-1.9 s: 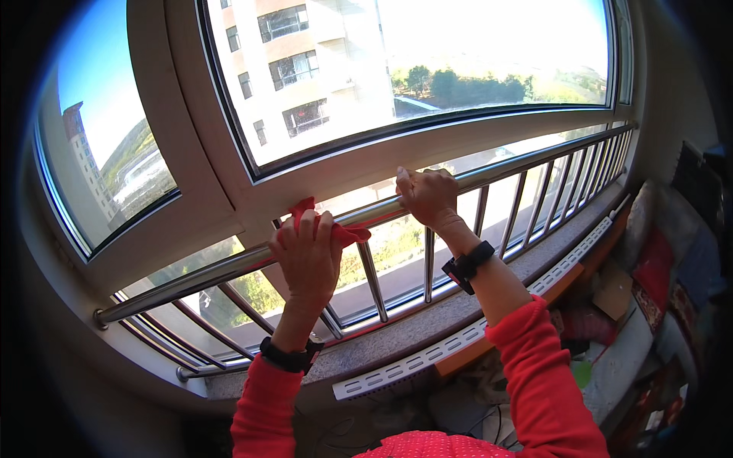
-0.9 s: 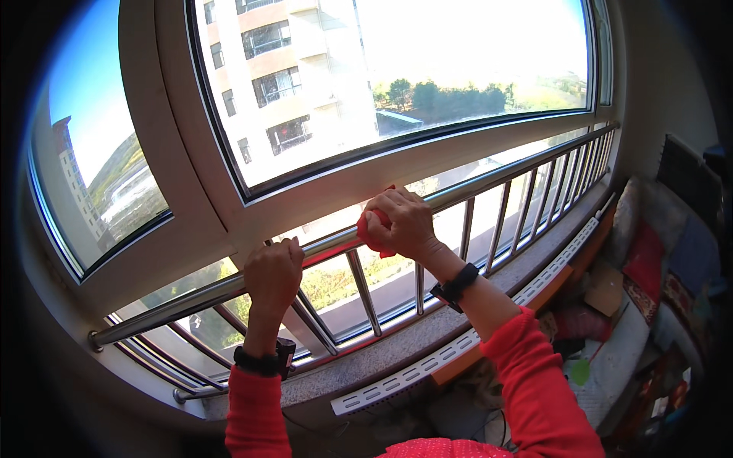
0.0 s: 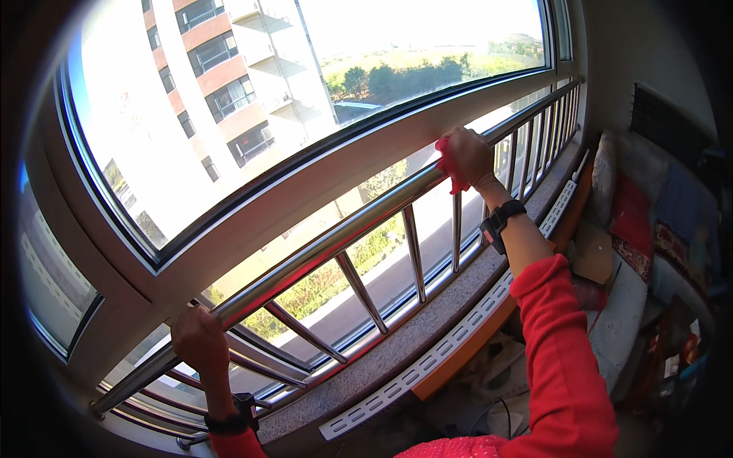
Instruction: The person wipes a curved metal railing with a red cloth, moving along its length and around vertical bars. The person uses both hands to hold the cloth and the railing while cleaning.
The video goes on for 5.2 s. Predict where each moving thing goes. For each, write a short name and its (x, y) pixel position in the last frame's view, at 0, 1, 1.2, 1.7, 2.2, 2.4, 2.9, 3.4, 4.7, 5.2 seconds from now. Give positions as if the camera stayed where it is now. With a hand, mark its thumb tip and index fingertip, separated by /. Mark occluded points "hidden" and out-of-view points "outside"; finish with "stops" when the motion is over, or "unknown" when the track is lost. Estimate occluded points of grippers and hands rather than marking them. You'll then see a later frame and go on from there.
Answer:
red cloth: (451, 164) (474, 151) (464, 154) (465, 155) (500, 146) (500, 148) (470, 162) (385, 212) (444, 185) (370, 229)
left hand: (201, 311)/(203, 322) (200, 306)/(203, 321) (201, 306)/(204, 320) (203, 309)/(205, 319) (197, 310)/(199, 323) (200, 313)/(199, 321) (205, 308)/(209, 317) (211, 303)/(213, 312) (210, 304)/(214, 314) (224, 301)/(220, 309)
right hand: (452, 139)/(447, 139) (459, 137)/(470, 133) (461, 148)/(464, 143) (474, 162)/(461, 141) (501, 137)/(490, 120) (505, 135)/(492, 123) (469, 155)/(465, 140) (386, 221)/(374, 194) (442, 181)/(428, 158) (371, 216)/(348, 194)

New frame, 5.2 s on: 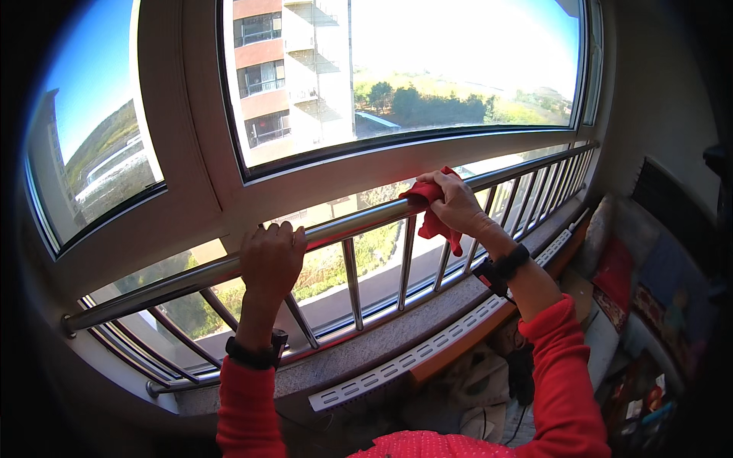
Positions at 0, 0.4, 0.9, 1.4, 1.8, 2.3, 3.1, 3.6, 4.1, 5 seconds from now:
red cloth: (434, 206) (432, 187) (466, 175) (492, 169) (445, 184) (363, 215) (475, 177) (500, 171) (491, 202) (462, 272)
left hand: (298, 231)/(286, 240) (304, 231)/(287, 242) (297, 234)/(283, 244) (291, 231)/(281, 242) (296, 229)/(284, 240) (296, 231)/(283, 242) (282, 234)/(277, 243) (276, 232)/(271, 247) (269, 232)/(262, 244) (265, 234)/(256, 246)
right hand: (437, 197)/(424, 176) (425, 189)/(429, 176) (472, 170)/(475, 163) (495, 163)/(502, 163) (443, 179)/(449, 173) (357, 216)/(366, 205) (483, 171)/(484, 168) (505, 167)/(506, 163) (482, 203)/(491, 195) (457, 279)/(466, 266)

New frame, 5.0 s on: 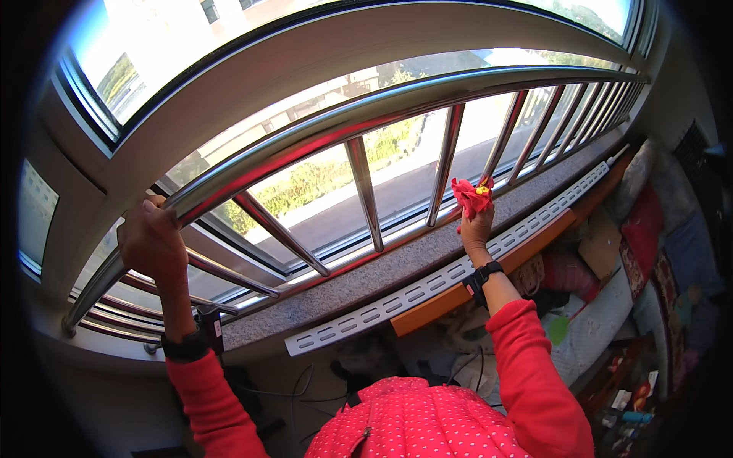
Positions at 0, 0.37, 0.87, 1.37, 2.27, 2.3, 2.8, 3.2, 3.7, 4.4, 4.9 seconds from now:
red cloth: (472, 198) (494, 152) (509, 123) (478, 197) (440, 166) (439, 174) (441, 180) (449, 132) (435, 200) (443, 142) (438, 206)
right hand: (464, 205)/(477, 191) (482, 155)/(502, 143) (497, 123)/(519, 110) (470, 201)/(486, 188) (451, 160)/(446, 150) (446, 173)/(443, 162) (437, 182)/(445, 165) (450, 130)/(453, 122) (430, 201)/(442, 186) (439, 142)/(453, 126) (424, 214)/(440, 199)

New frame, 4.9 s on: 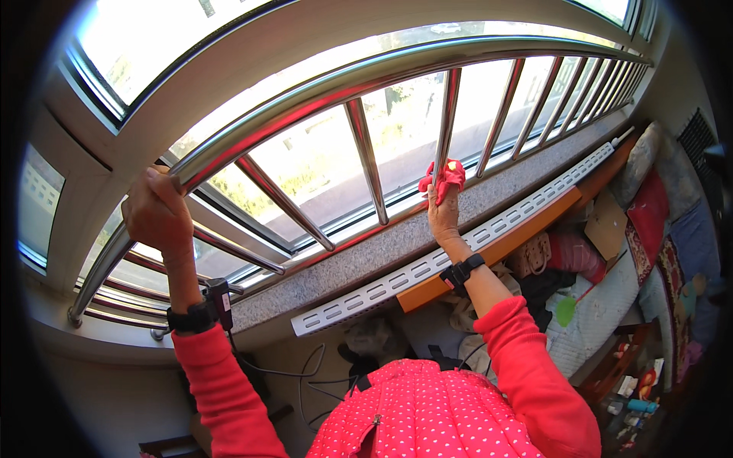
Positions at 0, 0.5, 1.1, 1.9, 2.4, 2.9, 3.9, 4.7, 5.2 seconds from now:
red cloth: (442, 180) (376, 173) (368, 174) (388, 119) (399, 196) (377, 227) (320, 224) (297, 163) (327, 226)
left hand: (151, 174)/(164, 180) (153, 172)/(167, 185) (154, 170)/(164, 180) (176, 155)/(185, 172) (199, 131)/(207, 142) (231, 110)/(233, 120) (130, 195)/(131, 212) (136, 204)/(136, 208) (137, 206)/(134, 193)
right hand: (428, 187)/(444, 173) (365, 188)/(378, 162) (359, 179)/(372, 157) (392, 104)/(395, 85) (393, 183)/(407, 165) (370, 206)/(388, 191) (318, 224)/(326, 205) (284, 157)/(304, 134) (323, 232)/(330, 214)

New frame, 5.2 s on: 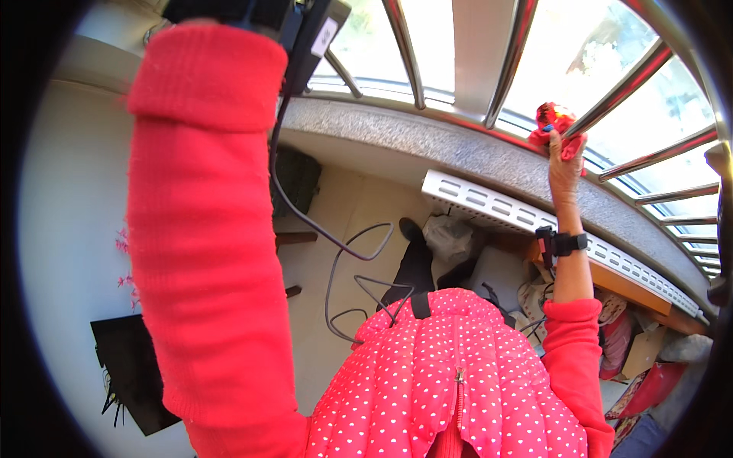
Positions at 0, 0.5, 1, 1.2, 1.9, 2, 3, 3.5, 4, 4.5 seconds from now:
red cloth: (557, 129) (696, 174) (609, 175) (604, 175) (630, 168) (613, 175) hidden hidden hidden hidden
right hand: (551, 131)/(565, 123) (705, 166)/(707, 161) (603, 157)/(620, 162) (596, 161)/(612, 164) (621, 148)/(637, 150) (606, 159)/(622, 158) unknown

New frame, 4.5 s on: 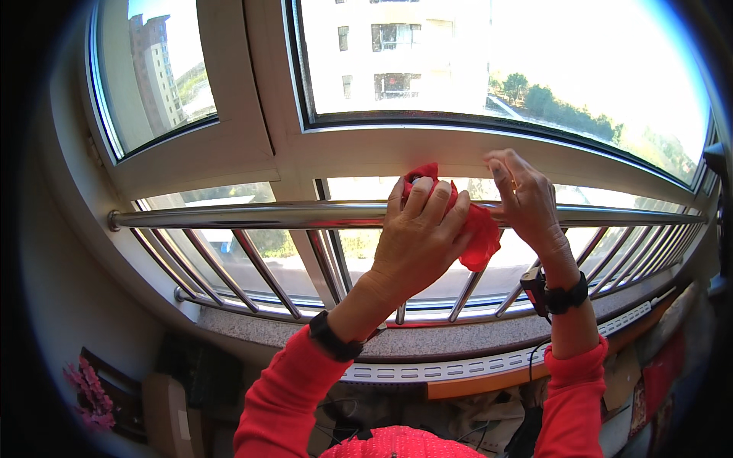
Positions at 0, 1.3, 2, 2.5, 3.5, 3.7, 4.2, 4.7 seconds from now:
red cloth: (456, 215) (332, 220) (255, 213) (309, 218) (339, 216) (338, 218) (213, 212) (184, 208)
left hand: (465, 232)/(464, 195) (316, 214)/(311, 194) (259, 219)/(242, 198) (299, 222)/(289, 198) (342, 227)/(327, 199) (338, 229)/(325, 200) (206, 215)/(197, 200) (177, 207)/(174, 200)
right hand: (494, 167)/(489, 170) (514, 187)/(516, 202) (518, 188)/(519, 203) (513, 191)/(521, 193) (519, 181)/(517, 201) (520, 184)/(518, 205) (525, 186)/(518, 207) (526, 187)/(518, 206)

